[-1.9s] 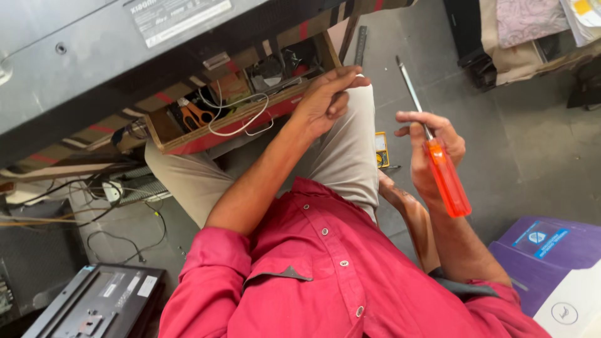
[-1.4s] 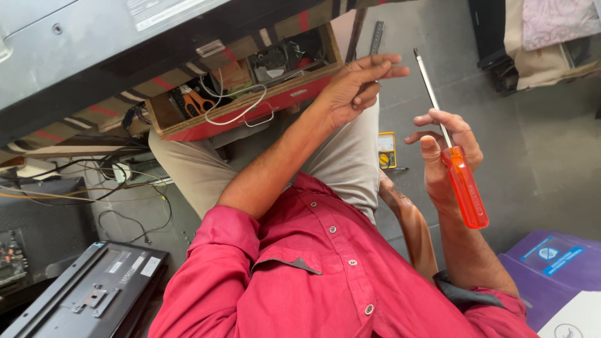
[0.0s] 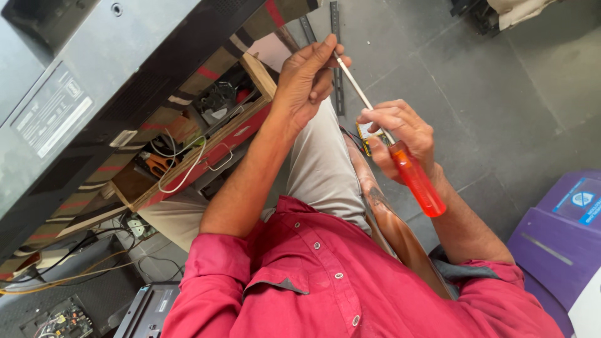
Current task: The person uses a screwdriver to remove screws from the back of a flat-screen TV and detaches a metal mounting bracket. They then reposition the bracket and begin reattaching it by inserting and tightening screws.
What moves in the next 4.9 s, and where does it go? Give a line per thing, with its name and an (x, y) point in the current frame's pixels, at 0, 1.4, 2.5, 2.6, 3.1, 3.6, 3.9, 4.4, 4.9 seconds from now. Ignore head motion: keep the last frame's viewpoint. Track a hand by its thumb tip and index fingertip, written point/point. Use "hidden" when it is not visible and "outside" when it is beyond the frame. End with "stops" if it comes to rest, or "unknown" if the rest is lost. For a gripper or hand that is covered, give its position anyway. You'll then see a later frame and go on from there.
screwdriver with red-orange handle: (395, 147) (406, 145) (393, 97) (394, 97) (407, 90) (407, 88) (407, 87) (407, 90) (411, 84)
left hand: (327, 40)/(335, 54) (327, 33)/(351, 37) (322, 2)/(334, 0) (325, 3)/(341, 4) (350, 8)/(362, 20) (363, 23)/(378, 28) (370, 18)/(380, 34) (381, 24)/(388, 37) (393, 20)/(391, 40)
right hand: (372, 134)/(366, 112) (383, 131)/(380, 107) (375, 84)/(370, 54) (377, 84)/(370, 55) (420, 121)/(439, 95) (453, 125)/(424, 120) (436, 118)/(418, 122) (446, 127)/(427, 111) (424, 124)/(438, 114)

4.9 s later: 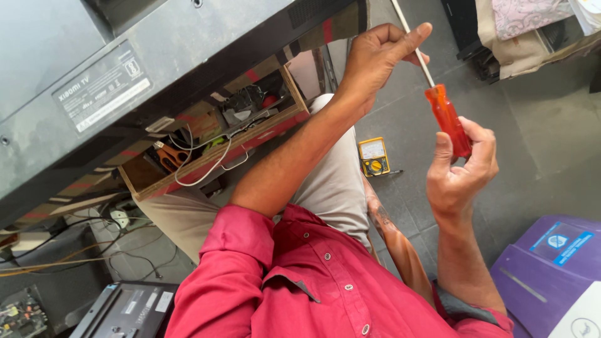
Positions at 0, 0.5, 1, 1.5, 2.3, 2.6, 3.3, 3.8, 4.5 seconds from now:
screwdriver with red-orange handle: (435, 91) (437, 89) (441, 86) (437, 82) (340, 142) (245, 190) (198, 217) (193, 210) (175, 217)
small dark screw: hidden hidden hidden hidden hidden (155, 149) (110, 199) (101, 203) (78, 209)
left hand: (425, 27)/(415, 48) (425, 24)/(425, 45) (429, 22)/(433, 38) (382, 51)/(392, 40) (212, 144)/(220, 129) (133, 170)/(145, 161) (87, 210)/(99, 199) (85, 209)/(96, 201) (62, 215)/(75, 210)
right hand: (448, 129)/(458, 123) (476, 115)/(442, 115) (483, 115)/(447, 113) (439, 115)/(446, 103) (345, 160)/(345, 149) (259, 207)/(246, 185) (214, 231)/(198, 211) (208, 222)/(193, 203) (184, 228)/(181, 214)

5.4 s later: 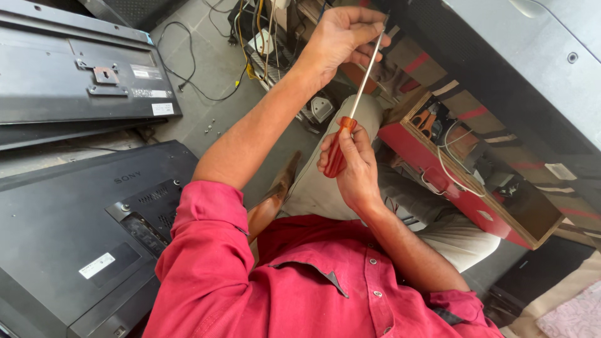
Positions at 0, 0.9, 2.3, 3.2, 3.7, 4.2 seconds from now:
screwdriver with red-orange handle: (349, 121) (330, 109) (320, 98) (328, 97) (352, 96) (349, 99)
left hand: (379, 26)/(383, 18) (381, 18)/(384, 19) (276, 112)/(303, 146) (288, 122)/(312, 129) (303, 126)/(332, 128) (307, 128)/(337, 132)
right hand: (348, 131)/(337, 122) (329, 115)/(312, 109) (346, 61)/(336, 67) (372, 55)/(367, 61) (401, 49)/(392, 57) (405, 52)/(396, 61)

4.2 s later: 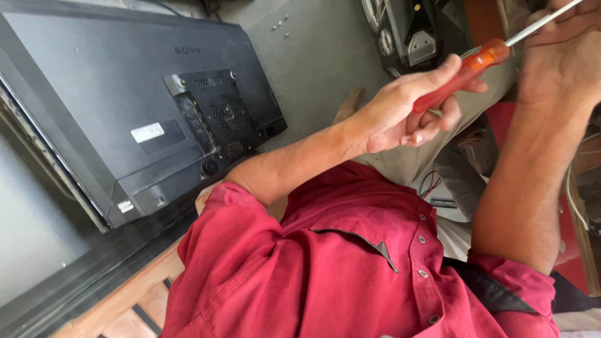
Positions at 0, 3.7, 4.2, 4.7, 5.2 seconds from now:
screwdriver with red-orange handle: (499, 49) (410, 146) (413, 150) (437, 170) (451, 241)
right hand: outside/(583, 17) (448, 87)/(427, 96) (451, 95)/(431, 102) (486, 132)/(465, 130) (521, 231)/(503, 220)

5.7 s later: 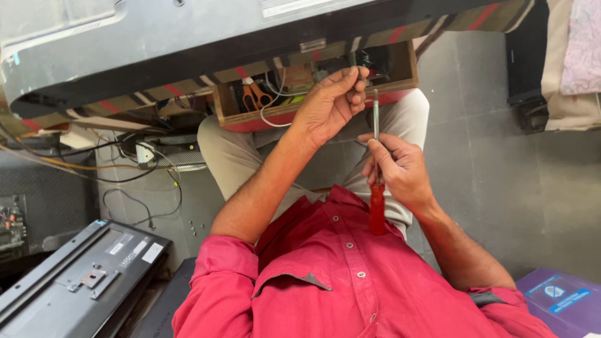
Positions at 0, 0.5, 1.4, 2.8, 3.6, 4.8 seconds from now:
screwdriver with red-orange handle: (377, 183) (395, 180) (408, 167) (420, 128) (446, 124) (452, 122)
small dark screw: (361, 75) (377, 83) (404, 70) hidden (430, 25) hidden
left hand: (351, 70)/(364, 73) (368, 74)/(381, 81) (388, 62)/(403, 62) (423, 37)/(427, 40) (441, 37)/(444, 48) (449, 38)/(449, 55)
right hand: (373, 144)/(360, 142) (384, 138)/(371, 139) (404, 120)/(389, 122) (421, 127)/(415, 118) (435, 146)/(453, 135) (459, 147)/(455, 143)

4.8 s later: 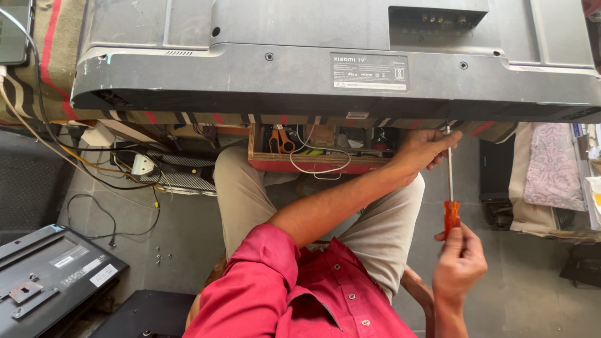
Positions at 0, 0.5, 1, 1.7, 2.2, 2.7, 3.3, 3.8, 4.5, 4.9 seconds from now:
screwdriver with red-orange handle: (452, 205) (452, 204) (452, 205) (446, 204) (449, 204) (446, 200) (456, 199) (458, 200) (414, 223) (371, 222)
left hand: (455, 137)/(452, 149) (458, 139)/(453, 153) (457, 138)/(455, 152) (458, 138)/(450, 154) (457, 129)/(460, 142) (392, 149)/(403, 140) (391, 146)/(400, 138) (372, 141)/(383, 135) (354, 134)/(365, 129) (330, 131)/(340, 125)
right hand: (458, 227)/(453, 223) (465, 230)/(447, 223) (464, 234)/(440, 234) (443, 228)/(447, 221) (449, 222)/(450, 210) (456, 215)/(442, 204) (471, 212)/(445, 204) (464, 212)/(449, 204) (418, 235)/(409, 223) (379, 237)/(370, 222)

